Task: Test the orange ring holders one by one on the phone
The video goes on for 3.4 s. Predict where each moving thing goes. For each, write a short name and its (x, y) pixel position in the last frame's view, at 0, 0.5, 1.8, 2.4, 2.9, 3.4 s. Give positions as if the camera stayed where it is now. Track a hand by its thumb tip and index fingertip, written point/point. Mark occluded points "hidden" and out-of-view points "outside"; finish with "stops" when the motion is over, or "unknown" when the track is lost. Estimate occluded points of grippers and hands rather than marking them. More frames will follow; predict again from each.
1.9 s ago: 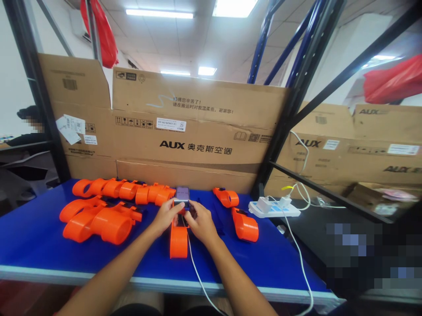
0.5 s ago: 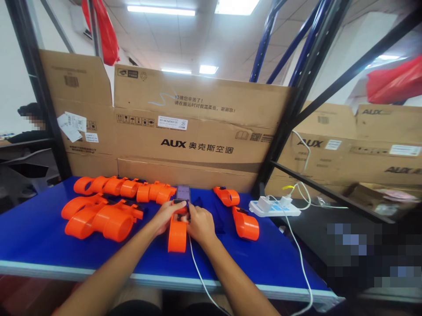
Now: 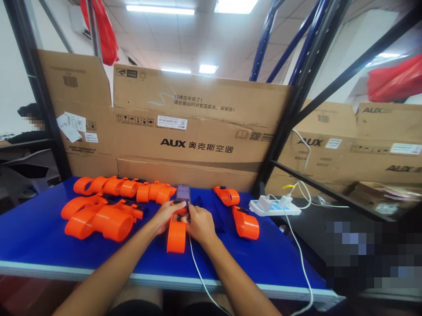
orange ring holder: (176, 233) (175, 234) (174, 239) (173, 225) (166, 214) hidden
left hand: (187, 203)/(187, 205) (185, 201)/(185, 205) (186, 204)/(184, 209) (176, 193)/(177, 198) (165, 187)/(171, 190) unknown
right hand: (188, 216)/(188, 209) (186, 211)/(187, 208) (189, 212)/(191, 217) (200, 199)/(198, 197) (194, 205)/(193, 201) (206, 196)/(207, 192)

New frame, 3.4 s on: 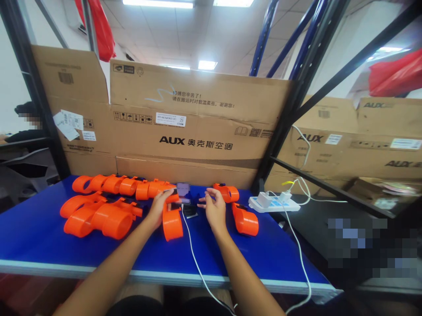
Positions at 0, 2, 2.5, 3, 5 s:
right hand: (206, 193)/(206, 189) (190, 204)/(189, 199) (181, 209)/(182, 205) (183, 203)/(181, 201) (177, 218)/(175, 218)

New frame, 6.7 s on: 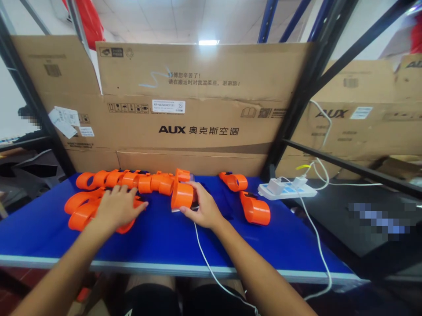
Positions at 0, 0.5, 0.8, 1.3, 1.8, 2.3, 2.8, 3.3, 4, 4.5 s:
orange ring holder: (182, 192) (173, 211) (165, 220) (163, 217) (158, 210) (159, 209) (161, 208) (148, 215) (151, 210) (151, 210)
orange ring holder: (124, 220) (134, 216) (134, 202) (139, 189) (148, 180) (177, 200) (189, 197) (187, 200) (190, 215) (189, 218)
left hand: (150, 202)/(141, 192) (148, 206)/(143, 202) (146, 194)/(137, 197) (146, 181)/(144, 183) (151, 179)/(150, 178) (179, 201)/(181, 196) (167, 214)/(164, 194) (163, 207)/(161, 207) (192, 186)/(195, 181) (187, 186)/(187, 182)
right hand: (181, 207)/(186, 183) (174, 224)/(173, 198) (167, 234)/(165, 207) (164, 230)/(165, 203) (166, 223)/(165, 197) (190, 191)/(192, 174) (205, 179)/(206, 174) (202, 179)/(204, 175) (197, 184)/(193, 178) (193, 192)/(194, 193)

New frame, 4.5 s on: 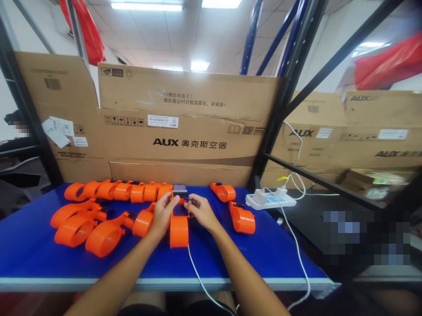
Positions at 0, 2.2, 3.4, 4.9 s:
orange ring holder: (179, 227) hidden (181, 239) (182, 229)
right hand: (184, 203)/(185, 203) (187, 201)/(184, 203) (208, 199)/(210, 191) (190, 199)/(185, 193)

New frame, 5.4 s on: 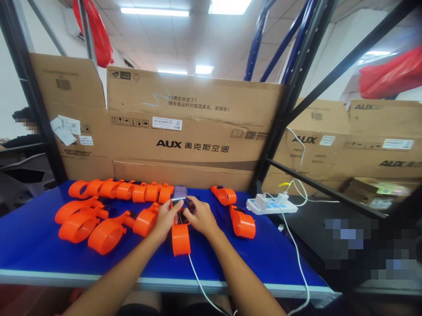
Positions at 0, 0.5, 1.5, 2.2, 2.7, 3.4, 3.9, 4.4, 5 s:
left hand: (183, 201)/(181, 205) (181, 201)/(180, 205) (180, 199)/(179, 203) (184, 204)/(180, 206) (184, 204)/(181, 204) (184, 204)/(182, 204) (185, 204)/(183, 205) (176, 197)/(179, 204) (172, 195)/(175, 203)
right hand: (186, 209)/(184, 198) (186, 208)/(180, 201) (187, 211)/(183, 197) (190, 210)/(186, 204) (191, 202)/(189, 205) (216, 187)/(211, 188) (196, 198)/(193, 193) (186, 206)/(183, 201) (190, 210)/(187, 207)

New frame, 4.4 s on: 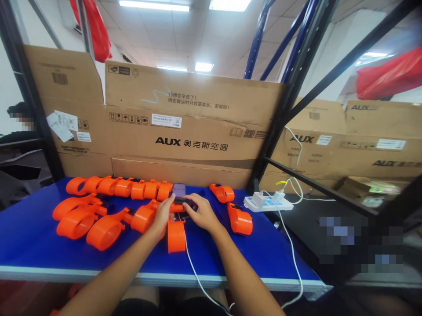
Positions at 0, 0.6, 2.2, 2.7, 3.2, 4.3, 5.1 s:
orange ring holder: (176, 233) (174, 228) hidden hidden (176, 220) (179, 211) (147, 221)
orange ring holder: (106, 231) (106, 231) (106, 231) (106, 231) (106, 231) (102, 223) (108, 187)
right hand: (185, 203)/(182, 198) (188, 207)/(186, 205) (197, 194)/(196, 195) (193, 220)/(191, 219) (179, 229)/(176, 205) (187, 209)/(180, 202) (147, 218)/(149, 212)

